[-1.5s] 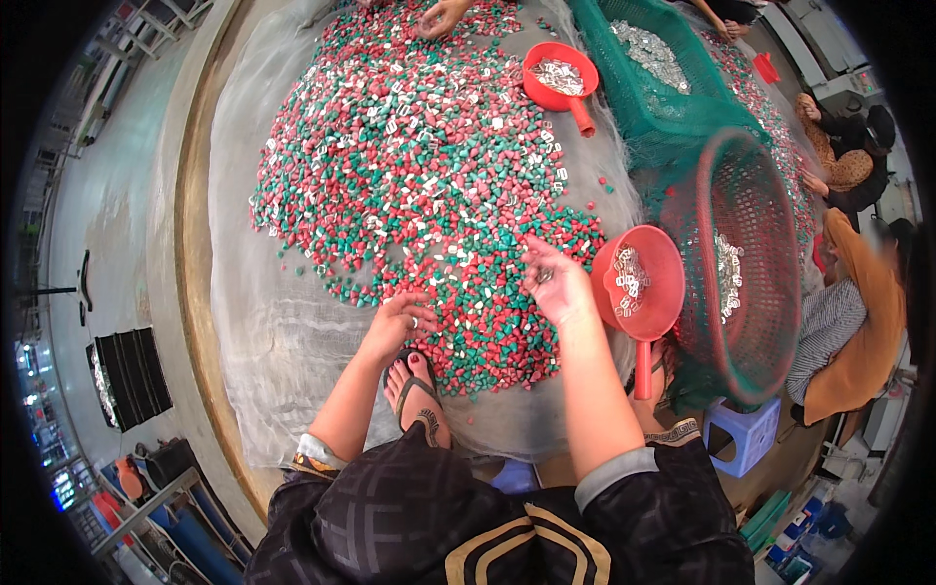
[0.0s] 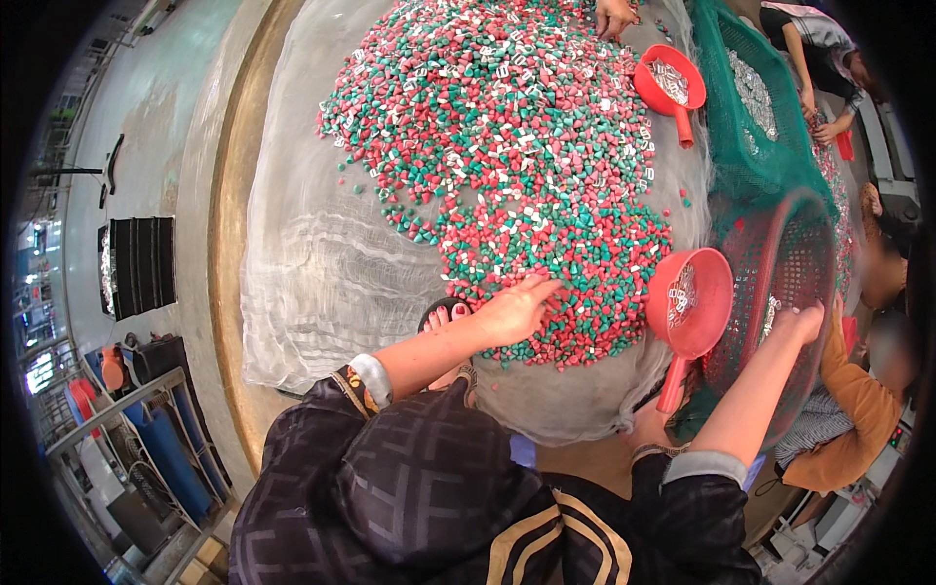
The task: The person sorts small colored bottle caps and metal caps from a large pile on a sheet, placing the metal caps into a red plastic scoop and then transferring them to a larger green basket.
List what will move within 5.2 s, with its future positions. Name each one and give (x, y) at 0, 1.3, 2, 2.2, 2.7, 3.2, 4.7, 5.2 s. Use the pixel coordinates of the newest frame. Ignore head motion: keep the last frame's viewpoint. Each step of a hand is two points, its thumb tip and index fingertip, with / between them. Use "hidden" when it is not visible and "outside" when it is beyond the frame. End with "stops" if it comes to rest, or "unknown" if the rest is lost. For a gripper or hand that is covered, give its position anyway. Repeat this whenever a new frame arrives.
left hand: (535, 302)/(550, 276) (487, 263)/(498, 240) (511, 271)/(534, 248) (489, 240)/(500, 207) (406, 165)/(413, 130) (466, 255)/(481, 243) (486, 198)/(485, 188) (492, 246)/(495, 248)
right hand: (816, 297)/(812, 291) (580, 266)/(594, 244) (521, 312)/(530, 292) (494, 314)/(496, 282) (534, 276)/(544, 249) (579, 253)/(593, 233) (513, 265)/(513, 266) (519, 267)/(512, 264)

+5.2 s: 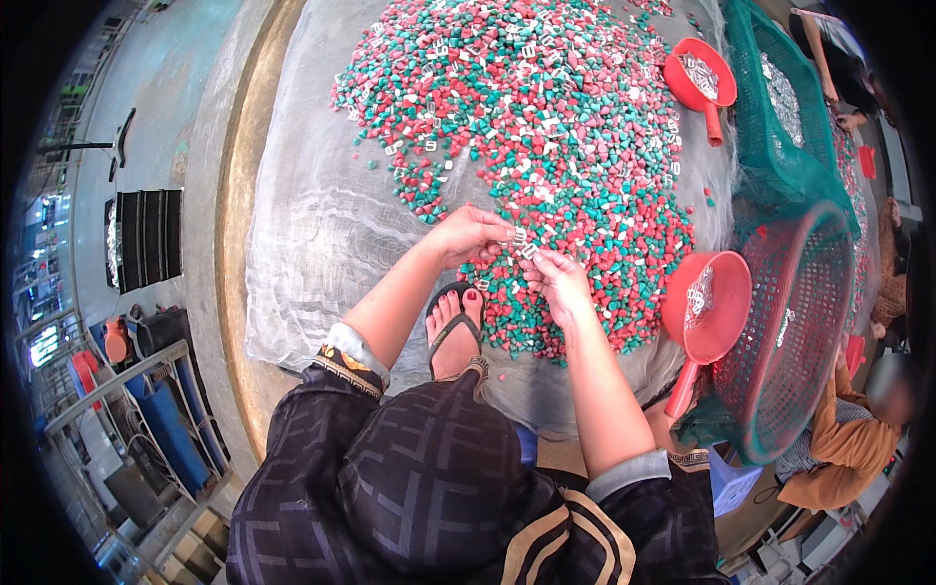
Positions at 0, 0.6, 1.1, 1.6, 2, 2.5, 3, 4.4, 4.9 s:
small bunch of silver metal buckles: (528, 252) (516, 268) (502, 268) (524, 268) (522, 279) (530, 282) (539, 285) (606, 264) (673, 303)
small bunch of silver metal buckles: (519, 235) (496, 249) (485, 275) hidden hidden hidden hidden (544, 252) (663, 266)
left hand: (511, 231)/(513, 234) (488, 248)/(489, 250) (494, 242)/(497, 261) (480, 272)/(472, 263) (469, 274)/(472, 266) (483, 287)/(477, 276) (492, 259)/(493, 254) (536, 219)/(568, 224) (688, 262)/(698, 252)
right hand: (537, 255)/(530, 251) (524, 270)/(516, 261) (508, 266)/(502, 269) (528, 264)/(522, 265) (530, 281)/(521, 276) (490, 316)/(495, 308) (538, 266)/(527, 263) (625, 273)/(600, 231) (686, 312)/(683, 271)

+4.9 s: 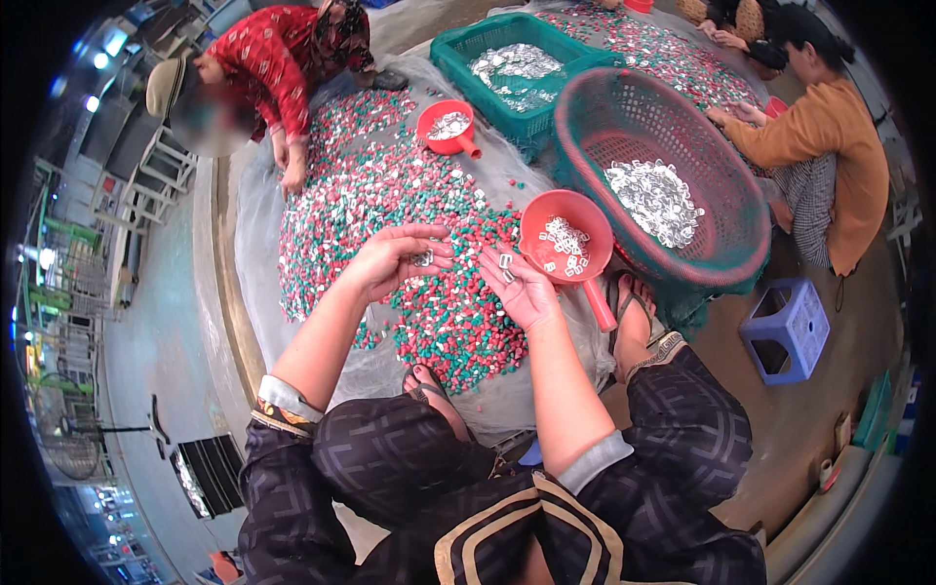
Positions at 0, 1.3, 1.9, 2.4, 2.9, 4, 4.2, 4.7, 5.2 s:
small bunch of silver metal buckles: (506, 266) (535, 255) (534, 266) hidden hidden hidden hidden hidden hidden
small bunch of silver metal buckles: (423, 259) (448, 194) (491, 199) (532, 206) hidden hidden hidden hidden hidden
left hand: (425, 245)/(444, 232) (455, 179)/(462, 174) (519, 218)/(527, 216) (534, 177)/(550, 194) (553, 164)/(547, 160) (368, 318)/(361, 311) (388, 333)/(381, 323) (373, 334)/(366, 332) (339, 323)/(335, 322)
right hand: (510, 262)/(498, 244) (567, 234)/(532, 227) (547, 240)/(526, 239) (661, 218)/(658, 215) (666, 237)/(659, 234) (459, 340)/(449, 313) (443, 368)/(426, 354) (456, 336)/(450, 322) (443, 321)/(444, 336)

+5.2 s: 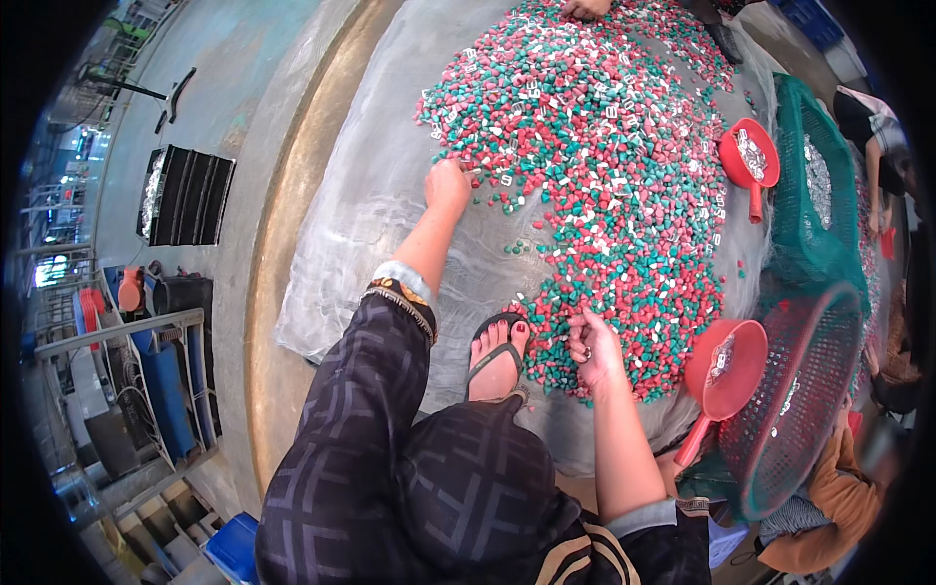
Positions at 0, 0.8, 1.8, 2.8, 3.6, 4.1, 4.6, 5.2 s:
small bunch of silver metal buckles: hidden (582, 338) hidden (591, 293) hidden hidden (587, 294) (736, 342)
left hand: (469, 176)/(464, 169) (578, 274)/(578, 262) (535, 273)/(538, 262) (550, 271)/(548, 268) (523, 276)/(524, 263) (526, 230)/(526, 220) (562, 233)/(557, 230) (578, 276)/(576, 275)
right hand: (588, 308)/(574, 321) (601, 285)/(575, 293) (676, 299)/(680, 292) (601, 296)/(597, 297) (579, 296)/(582, 278) (547, 300)/(554, 298) (591, 286)/(588, 277) (740, 342)/(738, 339)

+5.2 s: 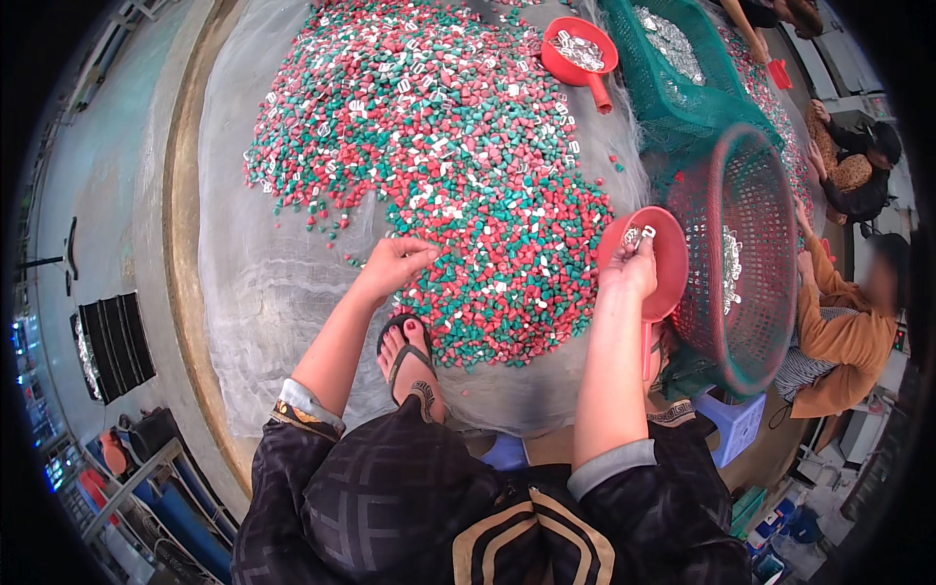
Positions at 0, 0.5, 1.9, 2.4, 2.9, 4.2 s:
small bunch of silver metal buckles: (639, 235) (687, 244) hidden hidden hidden hidden
left hand: (436, 253)/(437, 253) (432, 244)/(446, 249) (450, 256)/(457, 224) (433, 255)/(435, 238) (289, 165)/(269, 155) (382, 233)/(384, 224)
right hand: (643, 234)/(639, 232) (700, 250)/(703, 248) (524, 249)/(522, 234) (484, 271)/(484, 247) (475, 310)/(465, 279) (466, 276)/(467, 262)

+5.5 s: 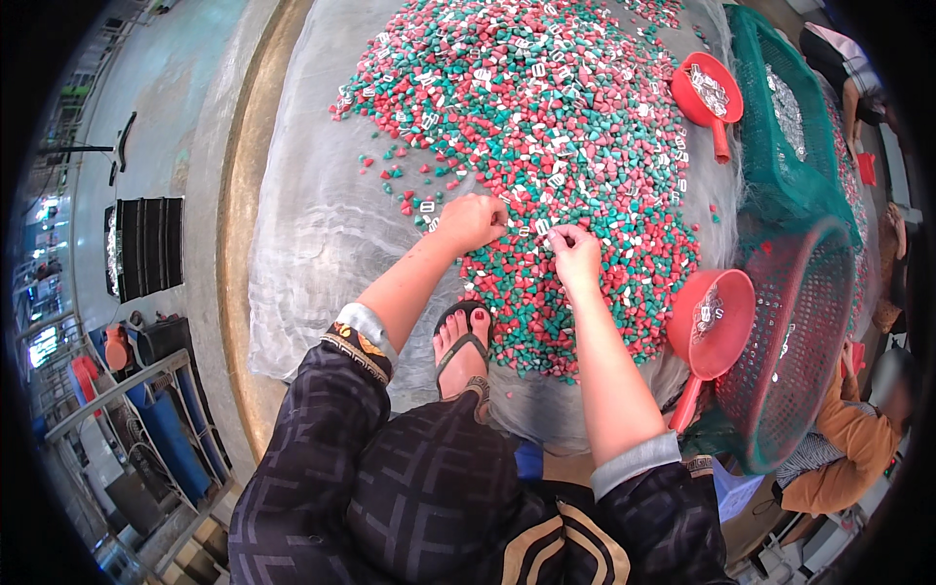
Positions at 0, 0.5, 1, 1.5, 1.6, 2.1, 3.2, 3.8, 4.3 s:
small bunch of silver metal buckles: (543, 227) (550, 226) (527, 230) (537, 224) (538, 224) (562, 228) hidden hidden hidden
silver metal buckle: (433, 224) (433, 224) (433, 224) (433, 224) (433, 224) (433, 224) hidden (454, 242) (499, 264)
left hand: (500, 232)/(501, 222) (501, 204)/(504, 203) (501, 198)/(499, 187) (525, 210)/(522, 206) (532, 217)/(529, 213) (552, 192)/(555, 179) (507, 224)/(517, 213) (450, 238)/(445, 233) (494, 255)/(492, 254)
right hand: (551, 232)/(549, 234) (557, 231)/(553, 232) (534, 235)/(534, 223) (546, 224)/(540, 223) (550, 225)/(542, 222) (584, 225)/(568, 225) (559, 233)/(534, 240) (525, 267)/(513, 272) (510, 266)/(501, 265)

